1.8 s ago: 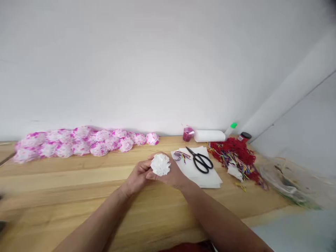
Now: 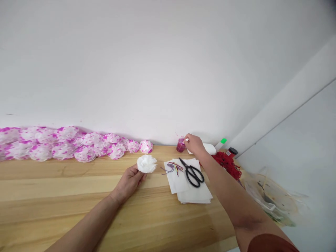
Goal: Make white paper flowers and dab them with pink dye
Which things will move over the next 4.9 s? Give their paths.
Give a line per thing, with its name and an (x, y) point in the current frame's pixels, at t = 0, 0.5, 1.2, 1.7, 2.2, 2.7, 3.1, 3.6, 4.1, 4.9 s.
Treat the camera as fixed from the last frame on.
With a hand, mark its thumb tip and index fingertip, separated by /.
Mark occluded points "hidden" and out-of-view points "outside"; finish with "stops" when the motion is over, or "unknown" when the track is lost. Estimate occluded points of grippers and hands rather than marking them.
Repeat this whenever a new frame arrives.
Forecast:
white dye applicator stick with pink tip: (185, 141) (187, 137) (185, 136) (186, 136) (190, 136) (158, 161) (156, 164) (163, 161) (157, 162) (160, 164)
left hand: (148, 168)/(143, 179) (149, 167)/(143, 178) (148, 167)/(145, 175) (147, 170)/(142, 179) (146, 169)/(142, 174) (145, 170)/(144, 174) (145, 171)/(143, 175) (146, 173)/(147, 175) (148, 172)/(148, 177) (148, 173)/(154, 171)
right hand: (185, 141)/(184, 141) (188, 135)/(187, 136) (185, 136)/(184, 136) (186, 135)/(186, 136) (191, 135)/(191, 136) (171, 159)/(170, 156) (166, 163)/(165, 161) (174, 158)/(174, 158) (166, 162)/(165, 160) (172, 164)/(171, 161)

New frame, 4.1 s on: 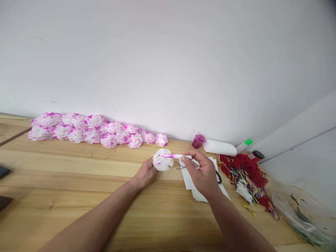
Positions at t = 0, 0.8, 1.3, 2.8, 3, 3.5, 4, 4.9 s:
white paper flower: (163, 160) (164, 161) (163, 161) (163, 165) (164, 165) (164, 167) (164, 168) (160, 161)
white dye applicator stick with pink tip: (177, 156) (180, 159) (179, 159) (180, 154) (179, 160) (181, 156) (185, 159) (182, 163)
left hand: (165, 165)/(164, 169) (165, 165)/(170, 164) (165, 165)/(170, 163) (168, 169)/(171, 170) (168, 169)/(168, 176) (170, 169)/(169, 176) (168, 175)/(162, 180) (164, 166)/(162, 169)
right hand: (185, 158)/(184, 155) (191, 160)/(190, 157) (187, 161)/(187, 158) (193, 157)/(191, 156) (190, 160)/(188, 159) (194, 159)/(192, 157) (197, 161)/(194, 159) (193, 168)/(191, 166)

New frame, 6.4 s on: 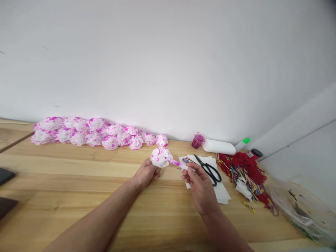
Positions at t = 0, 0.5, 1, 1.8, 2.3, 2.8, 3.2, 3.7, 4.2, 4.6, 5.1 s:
white dye applicator stick with pink tip: (178, 165) (174, 167) (178, 161) (173, 164) (172, 167) (178, 164) (178, 164) (186, 160) (178, 167) (181, 163) (208, 140)
left hand: (163, 166)/(156, 168) (163, 165)/(156, 168) (164, 165)/(159, 167) (164, 159)/(164, 165) (165, 161)/(161, 166) (164, 161)/(165, 165) (166, 163)/(170, 165) (165, 165)/(164, 168) (165, 165)/(161, 170) (163, 165)/(161, 168) (164, 165)/(163, 167)
right hand: (189, 168)/(188, 165) (186, 171)/(184, 168) (188, 165)/(188, 162) (184, 169)/(183, 166) (182, 170)/(181, 167) (187, 170)/(187, 165) (186, 169)/(184, 164) (195, 165)/(195, 161) (187, 170)/(186, 167) (191, 166)/(189, 163) (211, 140)/(212, 139)

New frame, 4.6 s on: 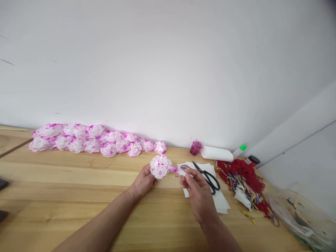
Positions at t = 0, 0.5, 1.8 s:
white paper flower: (160, 167) (160, 166) (156, 159)
white dye applicator stick with pink tip: (178, 171) (205, 147) (195, 147)
left hand: (161, 173)/(159, 176) (161, 173)/(160, 174) (160, 167)/(159, 167)
right hand: (188, 173)/(187, 170) (208, 147)/(209, 146) (154, 171)/(155, 174)

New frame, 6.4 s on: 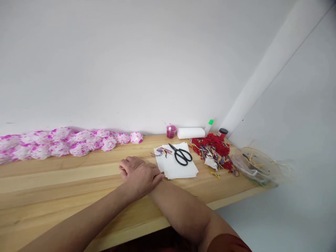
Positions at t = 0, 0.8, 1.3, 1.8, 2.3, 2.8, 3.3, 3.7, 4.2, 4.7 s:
left hand: (164, 175)/(159, 180) (177, 187)/(172, 187) (177, 180)/(170, 183) (175, 179)/(169, 184) (173, 176)/(168, 183) (172, 175)/(167, 182) (175, 179)/(169, 185) (175, 177)/(169, 183) stops

